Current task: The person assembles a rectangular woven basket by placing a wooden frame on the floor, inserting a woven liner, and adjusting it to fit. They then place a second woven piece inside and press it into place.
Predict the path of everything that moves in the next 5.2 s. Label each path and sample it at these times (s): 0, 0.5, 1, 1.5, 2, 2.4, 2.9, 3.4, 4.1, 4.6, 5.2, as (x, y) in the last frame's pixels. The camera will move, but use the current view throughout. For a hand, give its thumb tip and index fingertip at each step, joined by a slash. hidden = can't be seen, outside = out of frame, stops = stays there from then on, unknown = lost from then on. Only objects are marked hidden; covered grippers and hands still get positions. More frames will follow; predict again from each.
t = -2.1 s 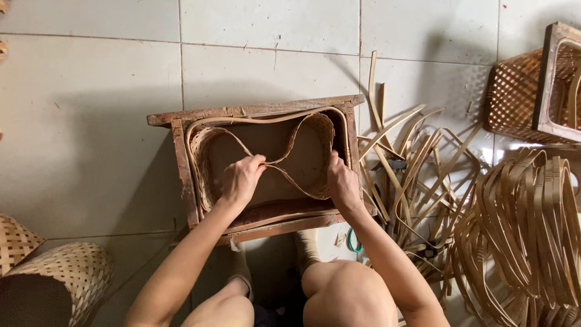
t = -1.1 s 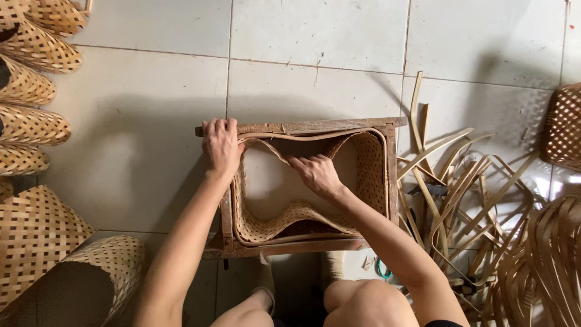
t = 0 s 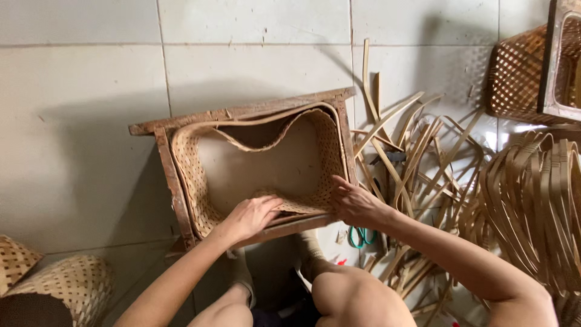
woven bamboo basket liner: (259, 170) (259, 171) (263, 169) (267, 167) (263, 169) (264, 173) (270, 173) (272, 176) (254, 173) (257, 172) (264, 176)
left hand: (277, 214)/(279, 201) (265, 149)/(263, 149) (266, 141)/(265, 147) (224, 208)/(222, 206) (199, 226)/(196, 231) (282, 248)/(278, 199) (284, 243)/(286, 209) (192, 135)/(186, 108) (266, 206)/(272, 198) (271, 172)/(260, 125) (273, 138)/(257, 100)
right hand: (341, 213)/(332, 206) (336, 117)/(337, 111) (327, 114)/(331, 89) (275, 205)/(267, 192) (266, 202)/(256, 198) (264, 191)/(260, 191) (270, 206)/(258, 202) (266, 153)/(261, 142) (335, 228)/(322, 190) (317, 228)/(293, 194) (265, 142)/(255, 136)

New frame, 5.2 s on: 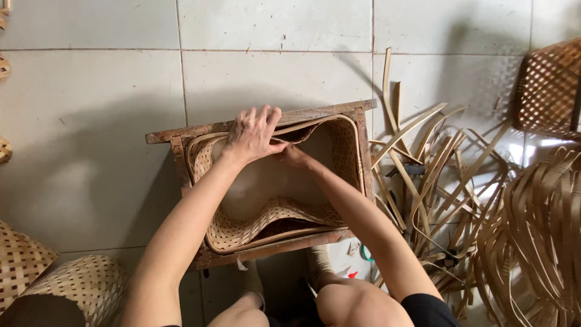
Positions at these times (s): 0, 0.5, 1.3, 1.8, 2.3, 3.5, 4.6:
left hand: (287, 147)/(272, 109) (298, 255)/(295, 212) (303, 248)/(295, 210) (292, 143)/(278, 103) (275, 134)/(278, 103) (291, 215)/(282, 197) (288, 230)/(283, 218)
right hand: (277, 147)/(267, 140) (283, 200)/(277, 196) (276, 197)/(267, 192) (284, 130)/(279, 119) (281, 131)/(280, 129) (295, 202)/(293, 197) (290, 192)/(284, 184)

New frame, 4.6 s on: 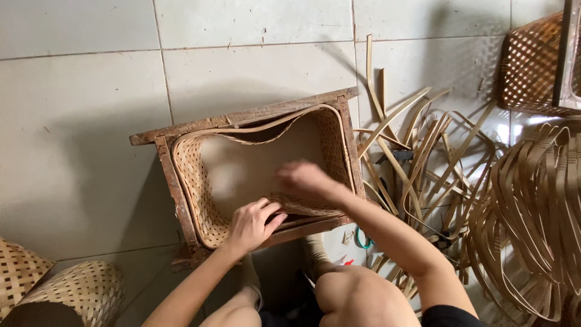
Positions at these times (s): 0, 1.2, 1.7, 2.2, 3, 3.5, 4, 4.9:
left hand: (283, 221)/(278, 210) (291, 238)/(281, 208) (282, 243)/(283, 215) (282, 243)/(278, 219) (284, 240)/(283, 222) (284, 243)/(282, 223) (285, 134)/(272, 91) (271, 136)/(263, 100)
right hand: (284, 184)/(277, 177) (279, 195)/(273, 189) (271, 208)/(262, 207) (270, 209)/(263, 206) (269, 214)/(261, 206) (270, 209)/(262, 206) (272, 146)/(263, 142) (273, 128)/(263, 119)

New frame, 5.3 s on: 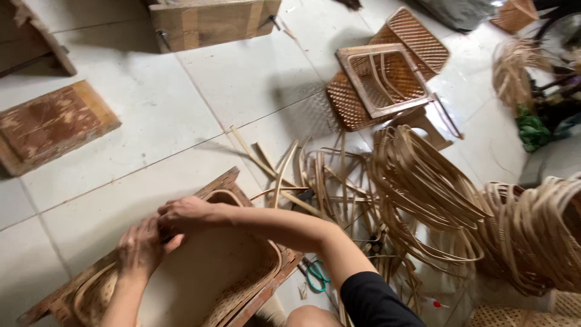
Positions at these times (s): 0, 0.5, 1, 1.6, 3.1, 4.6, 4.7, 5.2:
rectangular bamboo strip hoop: hidden hidden hidden hidden hidden (336, 173) (331, 176) (327, 141)
left hand: (182, 235)/(156, 213) (187, 228)/(163, 208) (158, 223)/(160, 203) (182, 229)/(162, 207) (186, 219)/(162, 216) (220, 258)/(217, 245) (224, 259)/(223, 247) (234, 261)/(235, 251)
right hand: (172, 227)/(167, 224) (183, 223)/(170, 218) (179, 227)/(167, 215) (194, 259)/(187, 257) (177, 247)/(169, 245) (334, 224)/(335, 218) (335, 223)/(336, 216) (332, 214)/(332, 207)

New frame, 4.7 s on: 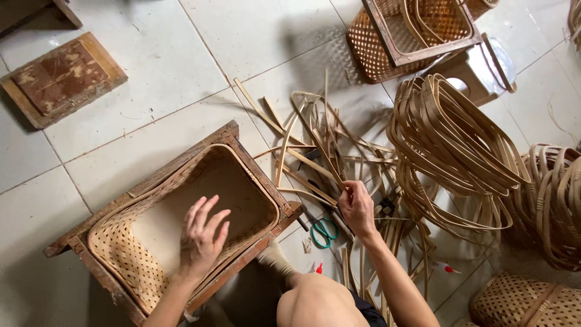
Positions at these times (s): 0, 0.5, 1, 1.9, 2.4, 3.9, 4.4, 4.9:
rectangular bamboo strip hoop: (343, 141) (335, 100) (202, 210) (216, 229) (212, 219) (215, 219) (216, 225) (222, 220)
left hand: (227, 223)/(227, 211) (235, 225)/(236, 216) (225, 246)/(242, 230) (262, 247)/(263, 244) (247, 241)/(244, 237) (189, 206)/(190, 205) (185, 212)/(185, 200) (206, 267)/(199, 265)
right hand: (346, 191)/(347, 184) (339, 181)/(338, 174) (272, 179)/(271, 162) (202, 178)/(203, 178) (225, 158)/(226, 156) (250, 195)/(241, 177) (244, 246)/(248, 246) (232, 241)/(230, 237)

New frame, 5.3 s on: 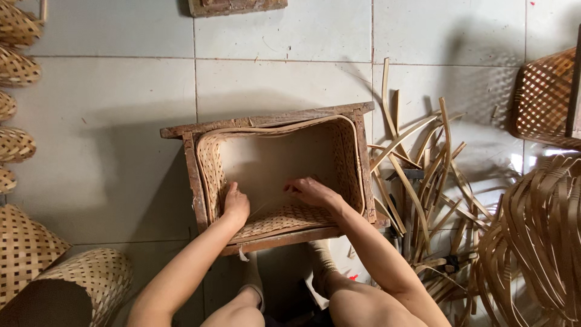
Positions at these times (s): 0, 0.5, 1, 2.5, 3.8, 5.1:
left hand: (242, 206)/(237, 207) (262, 222)/(284, 218) (211, 146)/(211, 137) (260, 132)/(264, 130) (263, 129)/(267, 127) (288, 130)/(270, 113)
right hand: (288, 195)/(284, 190) (297, 213)/(292, 219) (279, 139)/(273, 129) (282, 138)/(274, 129) (284, 131)/(281, 122) (292, 153)/(280, 141)

